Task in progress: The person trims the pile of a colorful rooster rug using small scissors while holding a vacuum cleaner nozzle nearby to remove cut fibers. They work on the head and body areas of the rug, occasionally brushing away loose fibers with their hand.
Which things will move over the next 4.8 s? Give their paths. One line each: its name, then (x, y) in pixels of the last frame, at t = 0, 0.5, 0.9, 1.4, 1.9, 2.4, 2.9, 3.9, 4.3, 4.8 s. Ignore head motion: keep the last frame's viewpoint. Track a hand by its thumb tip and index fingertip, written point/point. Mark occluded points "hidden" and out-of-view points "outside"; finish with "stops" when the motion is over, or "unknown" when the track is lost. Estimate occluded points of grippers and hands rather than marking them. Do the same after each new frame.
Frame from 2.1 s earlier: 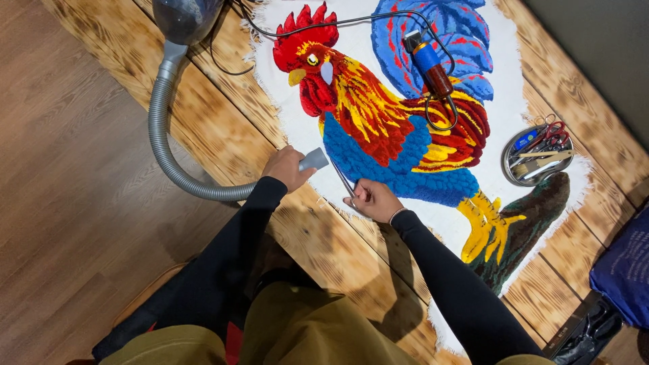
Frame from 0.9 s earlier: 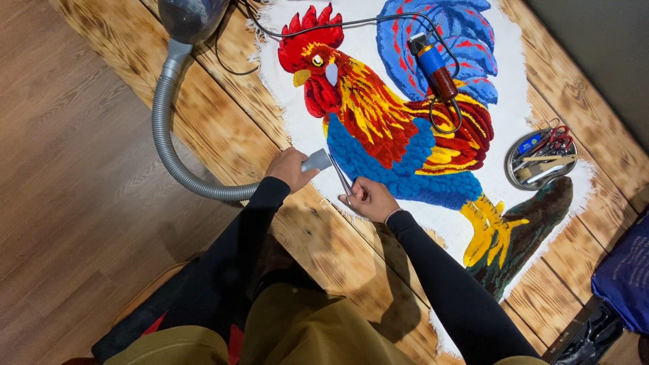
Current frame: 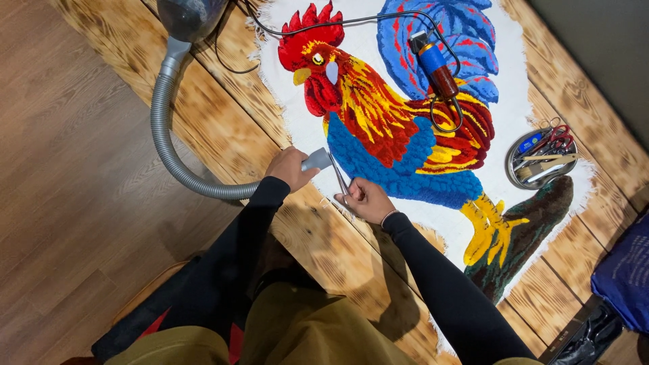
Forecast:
right hand: (338, 197)/(356, 200) (339, 196)/(355, 199) (335, 196)/(353, 199) (336, 197)/(353, 199) (333, 196)/(351, 199) (333, 193)/(351, 197) (334, 193)/(351, 195) (332, 191)/(352, 192) stops

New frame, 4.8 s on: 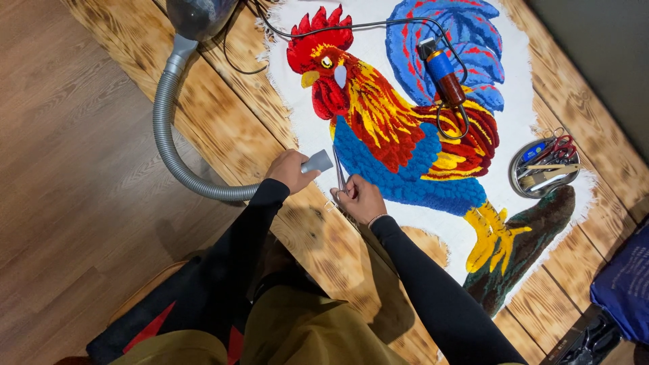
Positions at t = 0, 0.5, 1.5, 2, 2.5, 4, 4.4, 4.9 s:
small metal scissors: (340, 175) (339, 175) (337, 174) (338, 173) (358, 162) (429, 216) (398, 235) (389, 223)
grey vacuum hose nozzle: (317, 162) (317, 162) (318, 163) (319, 161) (325, 142) (332, 179) (311, 184) (351, 192)
left hand: (318, 174)/(306, 166) (318, 173)/(305, 164) (318, 173)/(306, 164) (319, 173)/(306, 162) (323, 153)/(313, 141) (328, 189)/(322, 175) (313, 195)/(302, 182) (349, 203)/(341, 188)
right hand: (333, 191)/(352, 196) (332, 192)/(352, 197) (330, 188)/(347, 194) (331, 187)/(348, 193) (349, 183)/(362, 190) (422, 236)/(426, 232) (409, 255)/(412, 244) (397, 242)/(403, 232)

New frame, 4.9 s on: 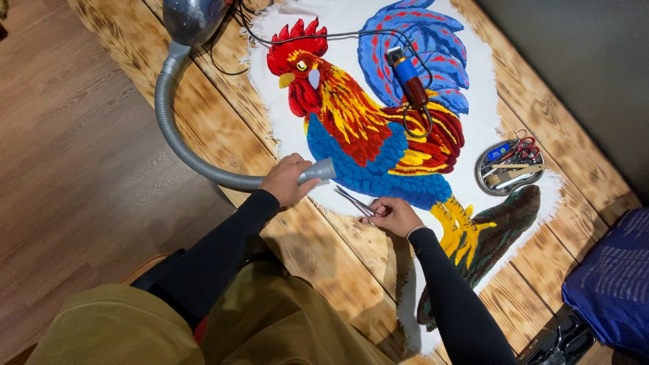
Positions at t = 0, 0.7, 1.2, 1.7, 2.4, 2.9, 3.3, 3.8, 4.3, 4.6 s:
small metal scissors: (358, 204) (358, 196) (357, 196) (356, 194) (354, 193) stops
left hand: (316, 181)/(310, 169) (314, 191)/(308, 184) stops
right hand: (365, 221)/(371, 213) (363, 213)/(370, 208) (362, 212)/(372, 207) (362, 209)/(373, 205) (358, 211)/(373, 204) stops

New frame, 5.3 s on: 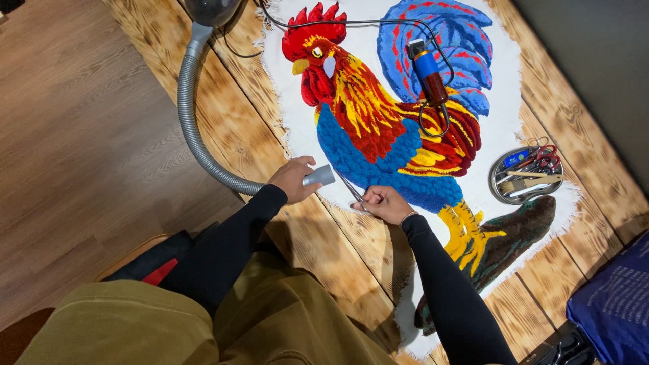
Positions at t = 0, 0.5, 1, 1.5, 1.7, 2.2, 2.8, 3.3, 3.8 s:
small metal scissors: (354, 191) (354, 191) (353, 191) (352, 189) (352, 190) (351, 189) (350, 189) (349, 189) (378, 195)
grey vacuum hose nozzle: (319, 176) (319, 176) (320, 176) (320, 176) (319, 176) (318, 177) (319, 177) (318, 176) (314, 163)
left hand: (319, 186)/(311, 179) (319, 186)/(311, 176) (319, 186)/(311, 176) (319, 186)/(311, 174) (319, 186)/(311, 178) (318, 187)/(310, 179) (318, 188)/(310, 179) (317, 186)/(310, 177) (309, 173)/(301, 164)
right hand: (357, 207)/(366, 208) (356, 208)/(366, 209) (356, 208)/(367, 209) (355, 206)/(367, 206) (354, 208)/(367, 208) (351, 207)/(366, 204) (351, 207)/(365, 206) (351, 207)/(366, 206) (369, 216)/(383, 222)

